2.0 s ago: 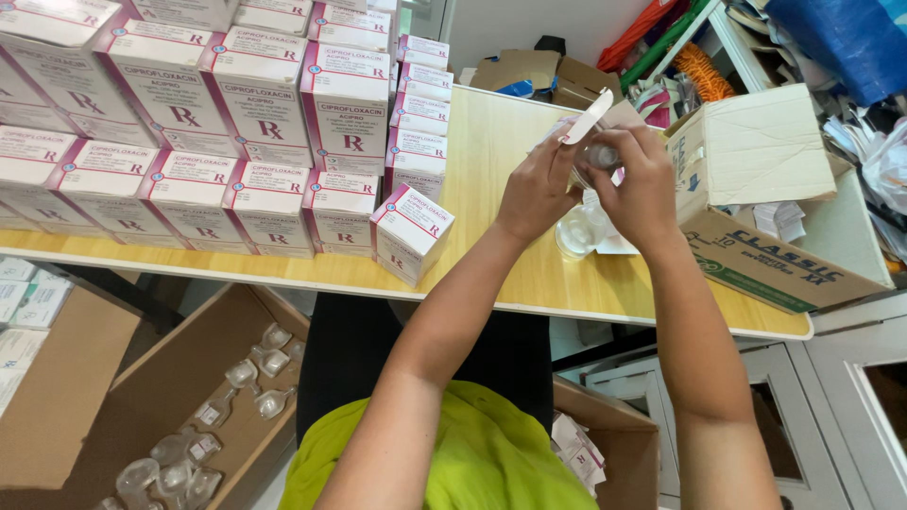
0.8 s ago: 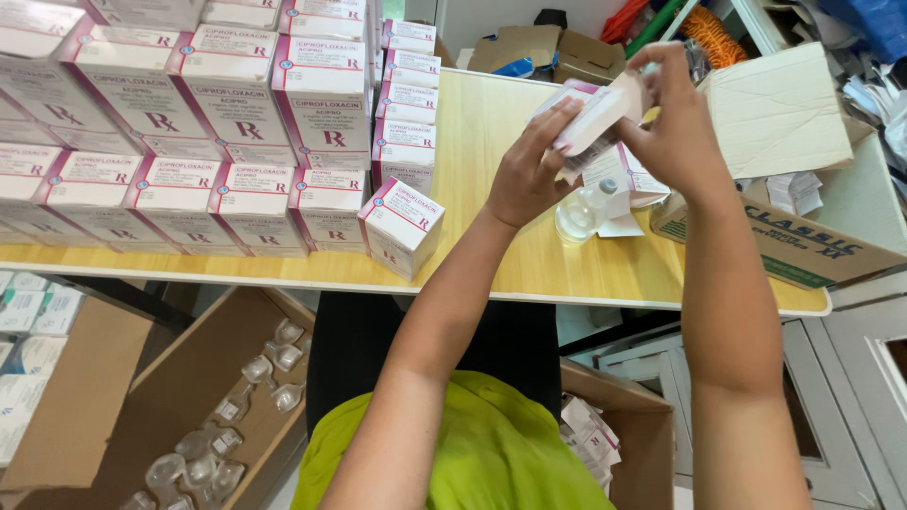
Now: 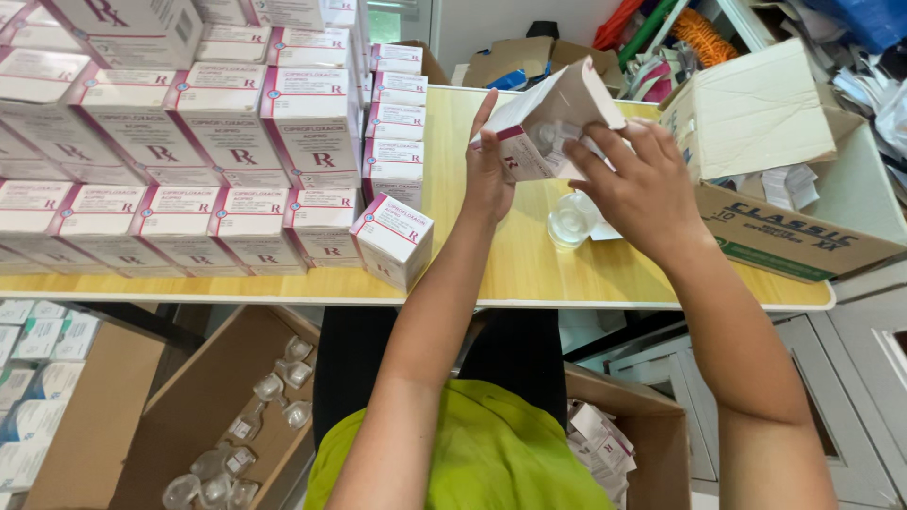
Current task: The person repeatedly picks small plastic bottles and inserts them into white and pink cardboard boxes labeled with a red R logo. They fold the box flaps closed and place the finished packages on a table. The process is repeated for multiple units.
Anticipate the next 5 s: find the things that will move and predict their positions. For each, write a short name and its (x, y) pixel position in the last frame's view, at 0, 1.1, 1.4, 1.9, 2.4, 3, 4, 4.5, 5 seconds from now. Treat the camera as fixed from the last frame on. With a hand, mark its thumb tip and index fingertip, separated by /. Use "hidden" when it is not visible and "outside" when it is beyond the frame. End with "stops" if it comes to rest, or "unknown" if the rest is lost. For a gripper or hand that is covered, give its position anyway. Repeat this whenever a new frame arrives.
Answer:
white and pink Rx box: (541, 130) (520, 141) (525, 144) (542, 154) (542, 152) (541, 166) (538, 175) (538, 175) (534, 137)
small clear plastic bottle: (556, 139) (528, 152) (531, 155) (537, 159) (543, 163) hidden hidden (540, 187) (522, 147)
left hand: (483, 136)/(495, 95) (458, 122)/(488, 101) (470, 125)/(489, 99) (499, 127)/(518, 108) (489, 126)/(524, 123) (505, 131)/(535, 127) (504, 131)/(541, 128) (506, 133)/(541, 129) (485, 118)/(534, 120)
right hand: (580, 178)/(576, 148) (573, 194)/(553, 172) (574, 194)/(559, 173) (580, 227)/(551, 184) (587, 168)/(555, 134) (567, 192)/(549, 167) (556, 208)/(523, 181) (557, 221)/(537, 214) (574, 186)/(601, 89)

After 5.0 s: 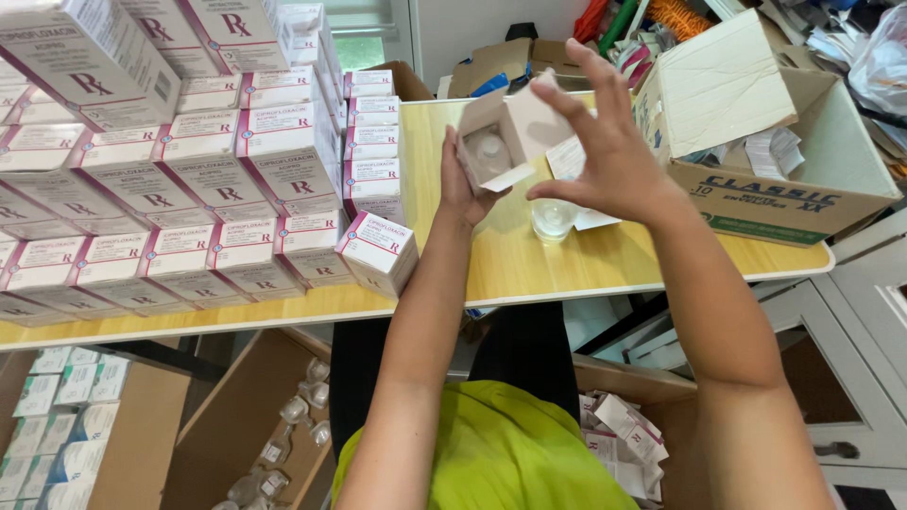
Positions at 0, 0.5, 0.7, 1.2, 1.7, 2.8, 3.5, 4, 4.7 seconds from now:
white and pink Rx box: (499, 139) (516, 179) (521, 169) (510, 166) (500, 142) (507, 151) (504, 159) (507, 174) (242, 28)
white and pink Rx box: (378, 254) (378, 254) (378, 254) (378, 254) (378, 254) (378, 254) (378, 254) (407, 254) outside
left hand: (449, 128)/(497, 123) (478, 137)/(493, 136) (518, 161)/(505, 131) (541, 171)/(488, 127) (543, 166)/(480, 120) (540, 165)/(475, 123) (525, 184)/(459, 131) (431, 278)/(418, 247) outside
right hand: (530, 182)/(535, 90) (512, 161)/(503, 130) (518, 135)/(506, 105) (506, 143)/(492, 118) (484, 158)/(485, 109) (534, 160)/(515, 150) (516, 178)/(515, 136) (509, 182)/(515, 128) (244, 32)/outside

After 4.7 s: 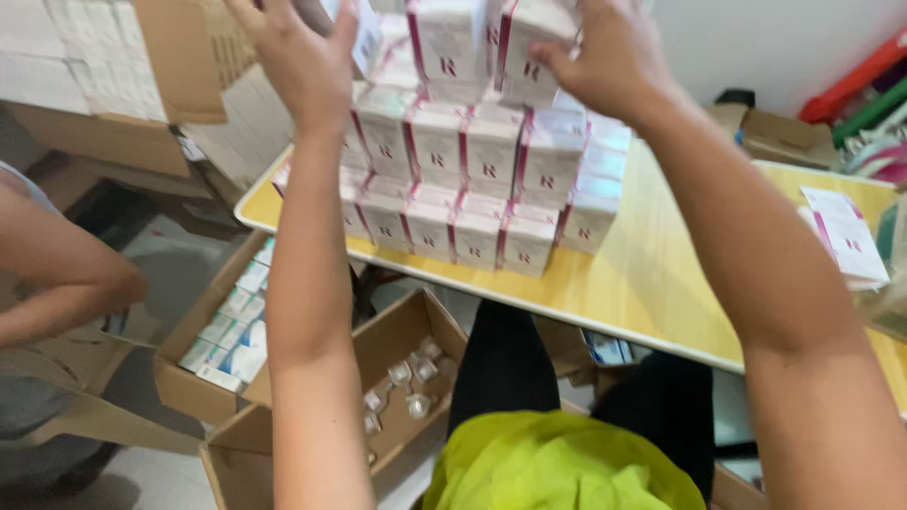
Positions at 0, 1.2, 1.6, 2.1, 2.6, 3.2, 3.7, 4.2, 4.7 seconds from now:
white and pink Rx box: (539, 50) (482, 66) stops
white and pink Rx box: (347, 31) (375, 62) stops
white and pink Rx box: (842, 238) (842, 238) (842, 238) (825, 229) (798, 232) (835, 224) (832, 222) (791, 259) (768, 269)
small clear plastic bottle: (743, 272) (743, 272) (720, 244) (696, 215) (691, 212) (684, 207) stops
left hand: (356, 6)/outside (759, 157)/(786, 101) (805, 284)/(797, 210) (718, 244)/(689, 179) (720, 229)/(711, 179) (785, 272)/(809, 234) (792, 286)/(768, 198) (739, 209)/(752, 182) (773, 254)/(727, 187)
right hand: (537, 53)/(567, 19) (749, 153)/(767, 137) (828, 285)/(833, 266) (728, 271)/(768, 231) (769, 264)/(794, 235) (881, 254)/(864, 237) (827, 267)/(835, 230) (784, 268)/(810, 217) (772, 257)/(805, 224)

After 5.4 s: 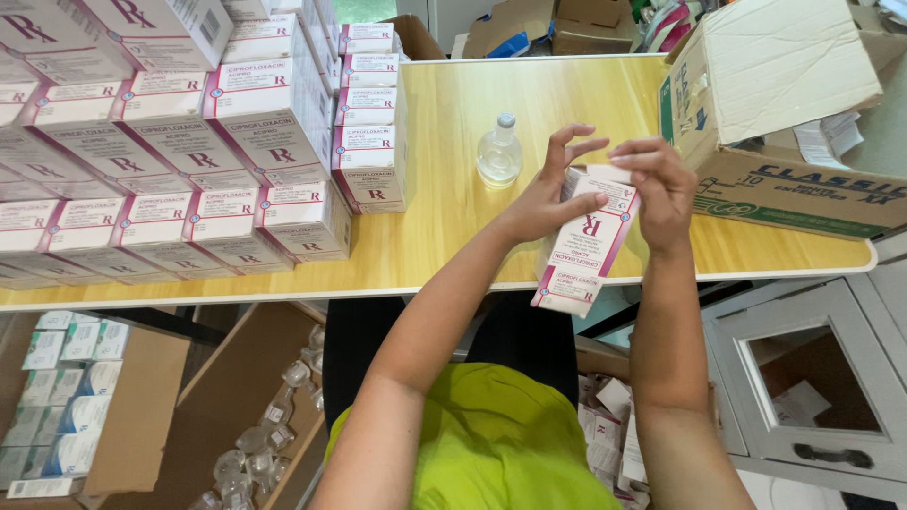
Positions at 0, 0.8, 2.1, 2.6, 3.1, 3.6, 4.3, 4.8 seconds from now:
white and pink Rx box: (585, 238) (593, 229) (573, 190) stops
small clear plastic bottle: (499, 152) (499, 152) (499, 152) (499, 152) (502, 153) (472, 213) (487, 226) (499, 229)
white printed paper leaflet: hidden hidden hidden hidden (818, 42) (537, 193) (558, 215) (541, 249)
left hand: (602, 199)/(586, 128) (576, 150)/(597, 169) (548, 158)/(504, 103) (542, 158)/(496, 106) (531, 171)/(497, 121) (488, 242)/(468, 165) (505, 256)/(487, 173) (507, 260)/(507, 197)
right hand: (639, 177)/(619, 164) (592, 265)/(612, 202) (780, 137)/(796, 124) (844, 66)/(848, 52) (882, 74)/(884, 49) (579, 208)/(561, 185) (565, 253)/(560, 234) (535, 255)/(537, 221)

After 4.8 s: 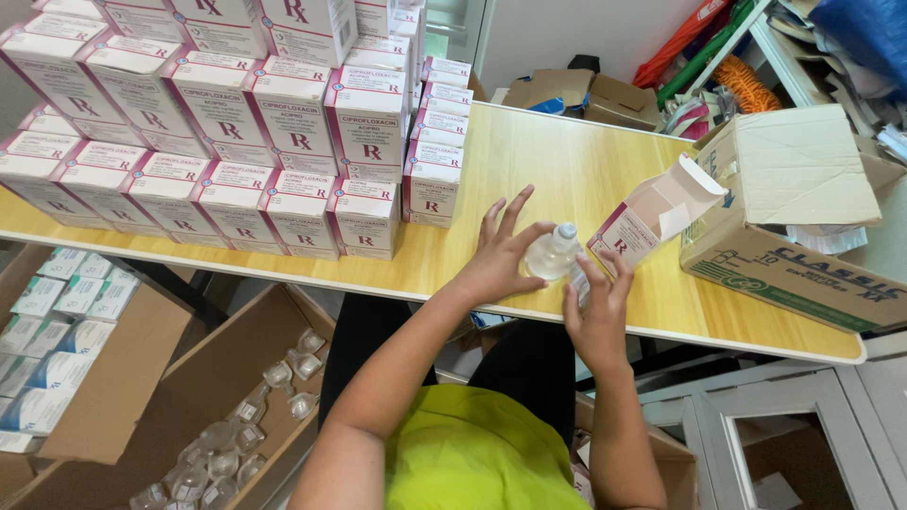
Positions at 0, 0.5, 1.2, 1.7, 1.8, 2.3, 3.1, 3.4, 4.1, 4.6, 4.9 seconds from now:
white and pink Rx box: (649, 217) (649, 217) (649, 217) (649, 217) (650, 225) (637, 189) (642, 198) (646, 207) (665, 218) stops
small clear plastic bottle: (553, 252) (552, 257) (580, 252) (724, 189) (733, 159) (709, 207) (654, 227) (652, 235) hidden hidden hidden
white printed paper leaflet: (580, 280) (580, 285) (576, 277) (673, 186) (691, 157) (669, 202) hidden hidden hidden hidden hidden
left hand: (541, 288)/(554, 230) (552, 293)/(553, 227) (559, 304)/(554, 237) (614, 266)/(609, 193) (642, 270)/(640, 187) (612, 223)/(628, 176) (619, 235)/(642, 184) (620, 239)/(650, 194) (611, 247)/(647, 193) (613, 255)/(652, 198) (616, 253)/(651, 196)
right hand: (571, 286)/(582, 254) (576, 290)/(585, 255) (553, 281)/(606, 239) (673, 217)/(740, 180) (690, 188)/(735, 151) (668, 226)/(731, 192) (628, 249)/(664, 209) (633, 247)/(644, 209) (631, 247)/(623, 233) (642, 256)/(626, 230) (643, 251)/(629, 226)

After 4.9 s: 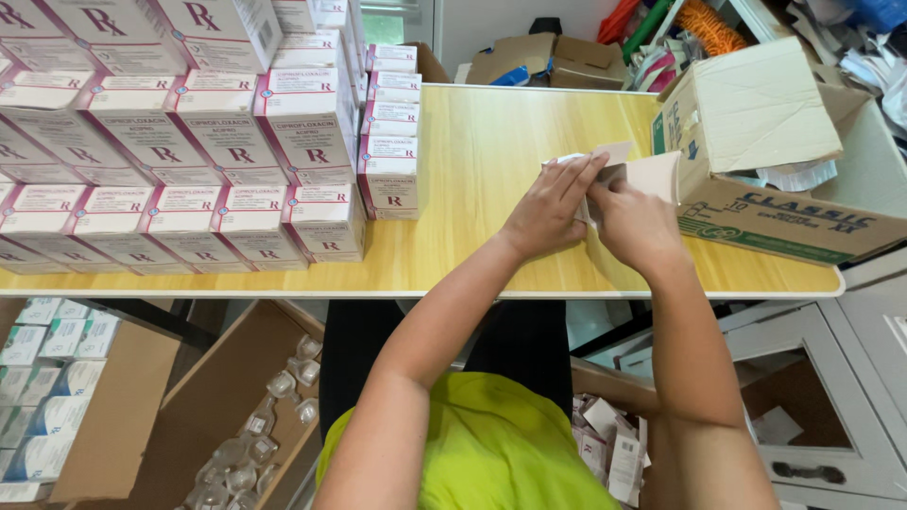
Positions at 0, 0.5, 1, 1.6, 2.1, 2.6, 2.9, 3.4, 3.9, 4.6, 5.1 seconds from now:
white and pink Rx box: (609, 181) (612, 187) (610, 190) (590, 153) (569, 159) (557, 180) (560, 175) (560, 175) (409, 56) (336, 62) (359, 35)
small clear plastic bottle: hidden hidden (602, 195) (584, 161) hidden hidden hidden hidden hidden hidden hidden
left hand: (578, 218)/(602, 156) (580, 222)/(597, 151) (581, 223)/(600, 151) (594, 191)/(553, 116) (595, 179)/(557, 133) (592, 203)/(547, 134) (591, 210)/(553, 139) (583, 206)/(552, 133) (502, 147)/(414, 95) (174, 211)/(86, 185) (228, 199)/(150, 165)
right hand: (604, 212)/(588, 189) (611, 218)/(587, 195) (630, 235)/(594, 223) (665, 150)/(678, 115) (609, 139)/(606, 116) (582, 164)/(583, 153) (577, 169)/(587, 159) (566, 188)/(581, 172) (495, 90)/(534, 22) (466, 61)/outside (426, 49)/outside

